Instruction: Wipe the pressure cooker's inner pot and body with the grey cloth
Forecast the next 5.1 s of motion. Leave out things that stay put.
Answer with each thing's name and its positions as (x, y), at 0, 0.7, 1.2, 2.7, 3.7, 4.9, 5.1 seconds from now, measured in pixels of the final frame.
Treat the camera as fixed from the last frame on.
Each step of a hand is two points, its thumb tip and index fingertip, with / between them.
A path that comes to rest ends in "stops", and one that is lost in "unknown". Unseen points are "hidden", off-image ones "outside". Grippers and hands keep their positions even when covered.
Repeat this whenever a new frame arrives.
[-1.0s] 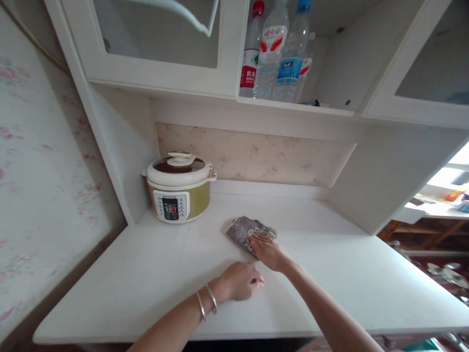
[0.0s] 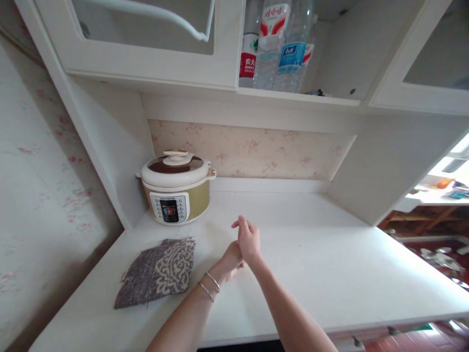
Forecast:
right hand: (239, 218)/(230, 228) (247, 233)/(246, 248) (245, 236)/(243, 248) (244, 237)/(241, 249) (244, 238)/(243, 250) (242, 242)/(239, 246) (242, 242)/(239, 246)

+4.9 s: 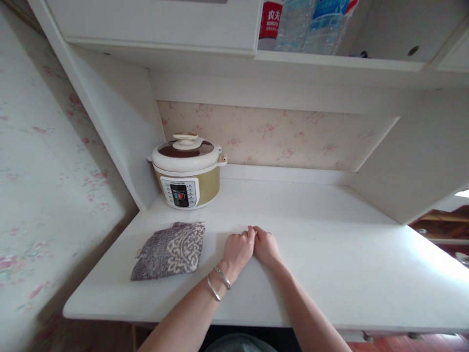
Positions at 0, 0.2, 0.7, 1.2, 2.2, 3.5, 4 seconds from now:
left hand: (251, 235)/(252, 229) (250, 236)/(251, 229) (253, 234)/(252, 235) (250, 238)/(254, 234) (248, 237)/(251, 237) (249, 236)/(249, 236) (248, 213)/(243, 227)

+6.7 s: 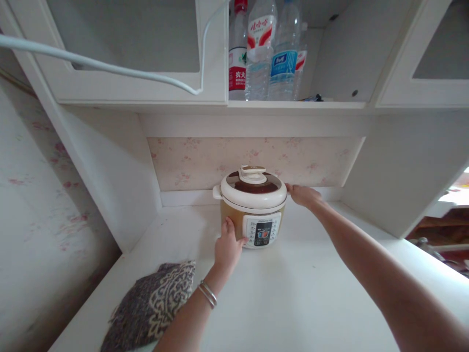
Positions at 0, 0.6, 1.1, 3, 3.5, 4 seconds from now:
gold and white pressure cooker body: (252, 221) (256, 216) (254, 216) (258, 210) stops
white and brown cooker lid: (254, 186) (257, 183) (256, 185) (334, 209) (317, 215) (323, 216)
left hand: (244, 237)/(230, 218) (248, 234)/(235, 218) (247, 239)/(236, 222) (246, 239)/(237, 223) (247, 240)/(237, 223) (255, 249)/(245, 226)
right hand: (288, 186)/(289, 189) (258, 175)/(254, 172) (245, 171)/(250, 165) (333, 215)/(332, 214) (319, 226)/(320, 229) (316, 230)/(317, 226)

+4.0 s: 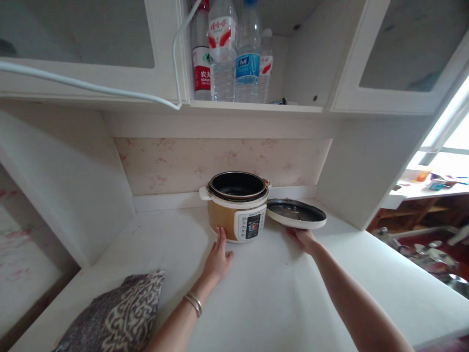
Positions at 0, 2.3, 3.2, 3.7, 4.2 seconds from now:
gold inner pot with black lining: (237, 186) (227, 169) (97, 229) (137, 237) (137, 245)
right hand: (289, 228)/(290, 224) (258, 154)/(260, 163) (171, 195)/(174, 209) (184, 218)/(183, 229) (174, 234)/(175, 238)

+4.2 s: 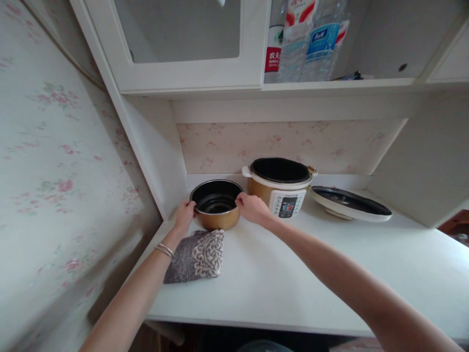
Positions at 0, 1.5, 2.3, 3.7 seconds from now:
grey patterned cloth: (196, 256) (282, 255) (281, 267) (281, 241)
gold inner pot with black lining: (217, 204) (220, 211) stops
right hand: (236, 202)/(236, 206) (297, 246)/(300, 236) (299, 252)/(290, 242) (302, 255)/(279, 240)

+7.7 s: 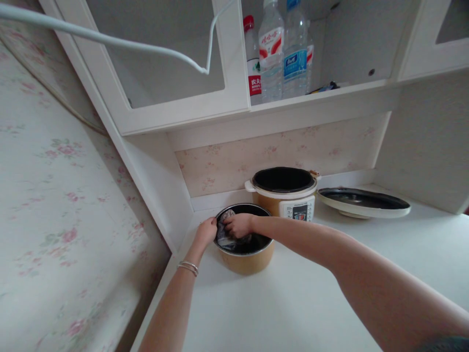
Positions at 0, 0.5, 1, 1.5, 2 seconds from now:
grey patterned cloth: (226, 231) (238, 242) (229, 241) (229, 230) (255, 240)
right hand: (236, 232)/(239, 236) (238, 249)/(235, 245) (232, 248)/(222, 244) (239, 234)/(239, 239) (246, 244)/(245, 241)

